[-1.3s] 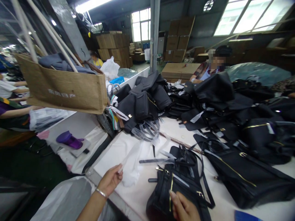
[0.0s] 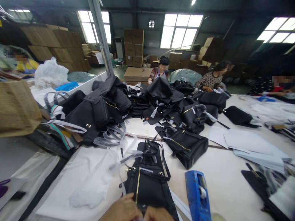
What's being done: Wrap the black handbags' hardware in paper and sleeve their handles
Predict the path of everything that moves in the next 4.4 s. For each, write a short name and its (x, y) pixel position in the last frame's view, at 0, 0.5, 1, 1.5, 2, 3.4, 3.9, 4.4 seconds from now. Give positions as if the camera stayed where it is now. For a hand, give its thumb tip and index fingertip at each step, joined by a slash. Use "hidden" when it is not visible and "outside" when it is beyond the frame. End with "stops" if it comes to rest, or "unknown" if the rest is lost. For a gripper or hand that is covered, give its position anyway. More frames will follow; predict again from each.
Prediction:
black backpack with gold zipper: (147, 187) (147, 187) (147, 187) (147, 187) (147, 187) hidden hidden (148, 172)
clear plastic wrapping strip: hidden (150, 187) (144, 179) (139, 178) (137, 173) hidden hidden (147, 170)
left hand: (140, 220)/(141, 216) (145, 189)/(141, 191) (145, 179)/(140, 185) (140, 175)/(137, 183) (140, 170)/(137, 177) unknown

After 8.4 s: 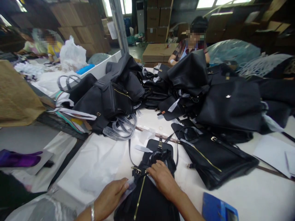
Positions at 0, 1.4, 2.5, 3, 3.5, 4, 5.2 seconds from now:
black backpack with gold zipper: (151, 187) (157, 179) (158, 178) (158, 171) (158, 169) (160, 167) (150, 194)
clear plastic wrapping strip: (128, 186) (141, 179) (140, 172) (133, 169) (137, 168) (138, 167) outside
left hand: (129, 182)/(129, 192) (142, 172)/(139, 185) (141, 166)/(140, 180) (134, 169)/(137, 169) (138, 165)/(141, 162) (140, 162)/(142, 169) outside/(105, 211)
right hand: (151, 173)/(147, 174) (148, 174)/(148, 174) (146, 166)/(147, 166) (154, 158)/(150, 155) (150, 156)/(151, 156) (150, 154)/(150, 155) (141, 178)/(140, 179)

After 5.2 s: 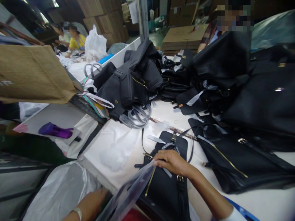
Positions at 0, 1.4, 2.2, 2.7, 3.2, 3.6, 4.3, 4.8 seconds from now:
black backpack with gold zipper: (164, 179) (172, 163) (174, 162) (176, 159) (176, 159) (173, 161) (175, 166) (175, 165)
clear plastic wrapping strip: (129, 193) (157, 157) (160, 155) (157, 153) (156, 156) (155, 159) (155, 163) (157, 164)
left hand: (116, 190)/(121, 182) (161, 156)/(161, 162) (163, 152)/(162, 158) (162, 150)/(160, 157) (163, 149)/(162, 155) (162, 150)/(161, 158) (163, 150)/(164, 157) (162, 152)/(162, 159)
right hand: (156, 164)/(154, 164) (165, 152)/(163, 150) (166, 147)/(165, 148) (174, 145)/(171, 142) (168, 151)/(166, 148) (169, 156)/(166, 156) (161, 165)/(162, 160) (171, 163)/(169, 164)

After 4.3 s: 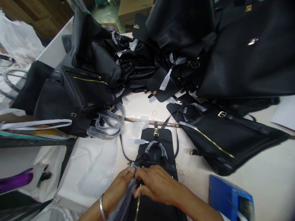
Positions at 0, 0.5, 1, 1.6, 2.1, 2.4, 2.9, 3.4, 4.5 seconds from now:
black backpack with gold zipper: (154, 183) (154, 182) (155, 181) (155, 181) (154, 180) (155, 179) (157, 176) stops
clear plastic wrapping strip: (126, 195) (130, 194) (129, 194) (127, 194) (131, 191) (139, 186) (143, 184) (138, 192) (136, 190)
left hand: (136, 168)/(139, 176) (136, 170)/(139, 178) (139, 174)/(141, 178) (138, 174)/(139, 177) (142, 172)/(142, 177) (151, 168)/(151, 173) (154, 168)/(153, 175) (149, 178)/(150, 185) (147, 177)/(147, 184)
right hand: (135, 194)/(138, 182) (149, 183)/(148, 183) (153, 178)/(150, 171) (152, 172)/(147, 167) (156, 166)/(154, 167) (153, 170)/(154, 172) (157, 154)/(147, 150) (147, 161)/(143, 162) (150, 161)/(149, 163)

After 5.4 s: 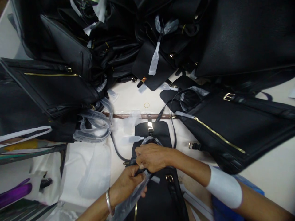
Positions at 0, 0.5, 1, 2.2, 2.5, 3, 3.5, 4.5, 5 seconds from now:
black backpack with gold zipper: (153, 180) (151, 181) (149, 192) (149, 184) (150, 178) (150, 177) (151, 182) (149, 187) (149, 188)
clear plastic wrapping strip: (133, 196) (132, 196) (125, 210) (128, 202) (131, 194) (132, 193) (131, 198) (121, 203) (118, 199)
left hand: (147, 173)/(147, 179) (146, 170)/(145, 175) (141, 175)/(144, 183) (132, 169)/(133, 175) (133, 165)/(133, 171) (134, 162)/(134, 166) (136, 163)/(138, 167) (125, 189)/(124, 194) unknown
right hand: (142, 168)/(144, 168) (155, 166)/(159, 169) (140, 186)/(141, 182) (139, 166)/(142, 170) (147, 163)/(149, 156) (144, 161)/(143, 158) (143, 166)/(143, 164) (143, 168)/(143, 168) (145, 163)/(144, 165)

